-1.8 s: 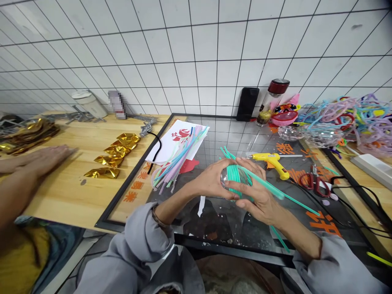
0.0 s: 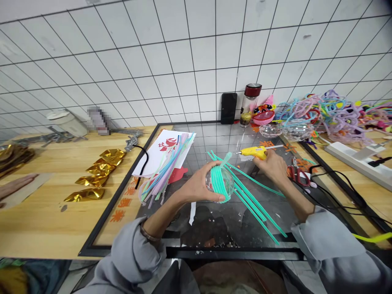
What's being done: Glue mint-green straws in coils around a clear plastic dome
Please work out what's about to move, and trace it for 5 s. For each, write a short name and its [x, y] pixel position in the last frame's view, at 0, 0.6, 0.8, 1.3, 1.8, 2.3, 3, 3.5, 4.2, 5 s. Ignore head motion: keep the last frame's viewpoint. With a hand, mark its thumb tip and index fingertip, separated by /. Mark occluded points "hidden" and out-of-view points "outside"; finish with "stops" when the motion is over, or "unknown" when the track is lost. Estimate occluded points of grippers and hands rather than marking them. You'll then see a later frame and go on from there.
mint-green straw: [226, 160] [221, 160] [220, 165] [222, 170] [223, 173] [223, 174] [224, 175] stops
right hand: [256, 158]/[264, 155] [255, 162]/[261, 158] [254, 162]/[260, 159] [253, 164]/[260, 166] [253, 163]/[259, 167] [254, 163]/[259, 167] [255, 163]/[258, 166] [256, 163]/[262, 168] [256, 163]/[263, 169] [256, 163]/[265, 168]

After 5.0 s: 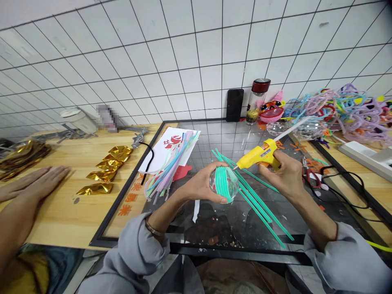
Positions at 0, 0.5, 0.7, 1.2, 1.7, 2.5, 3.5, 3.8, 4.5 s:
mint-green straw: [232, 175] [230, 175] [228, 174] [231, 180] [264, 191] [260, 201] stops
right hand: [263, 163]/[273, 168] [261, 160]/[267, 161] [259, 161]/[267, 161] [228, 183]/[221, 167] [241, 179]/[231, 179] [236, 185]/[226, 185] [234, 184]/[226, 185] stops

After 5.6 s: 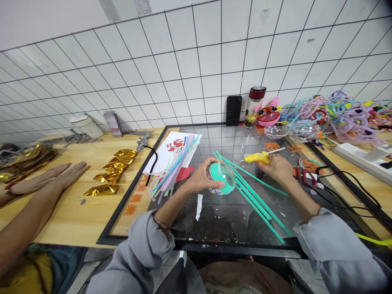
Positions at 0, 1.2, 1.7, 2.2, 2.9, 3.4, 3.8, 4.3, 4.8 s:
yellow hot glue gun: [260, 158] [249, 154] stops
right hand: [258, 162]/[266, 161] [250, 162]/[255, 156] stops

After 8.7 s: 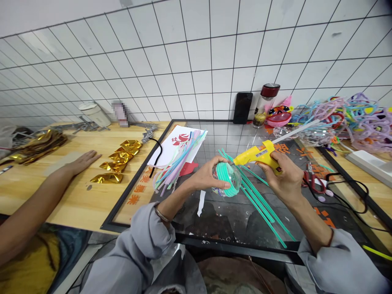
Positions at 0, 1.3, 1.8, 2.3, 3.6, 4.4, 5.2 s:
right hand: [259, 163]/[265, 158] [258, 164]/[264, 156] [258, 164]/[263, 157] [258, 164]/[264, 156] [257, 162]/[258, 160] [262, 161]/[267, 160] [239, 175]/[228, 174]

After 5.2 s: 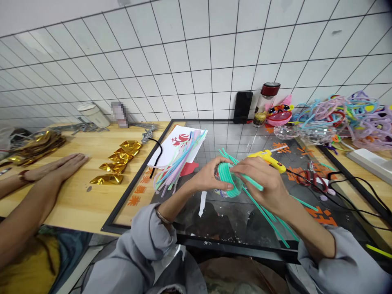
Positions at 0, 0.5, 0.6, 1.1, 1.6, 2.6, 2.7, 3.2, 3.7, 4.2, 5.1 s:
mint-green straw: [248, 179] [259, 185] [259, 185] [257, 187] [255, 188] stops
right hand: [241, 174]/[229, 174] [249, 180]/[236, 177] [249, 180]/[236, 178] [246, 183]/[236, 182] [244, 184]/[234, 184] [244, 182]/[234, 182] stops

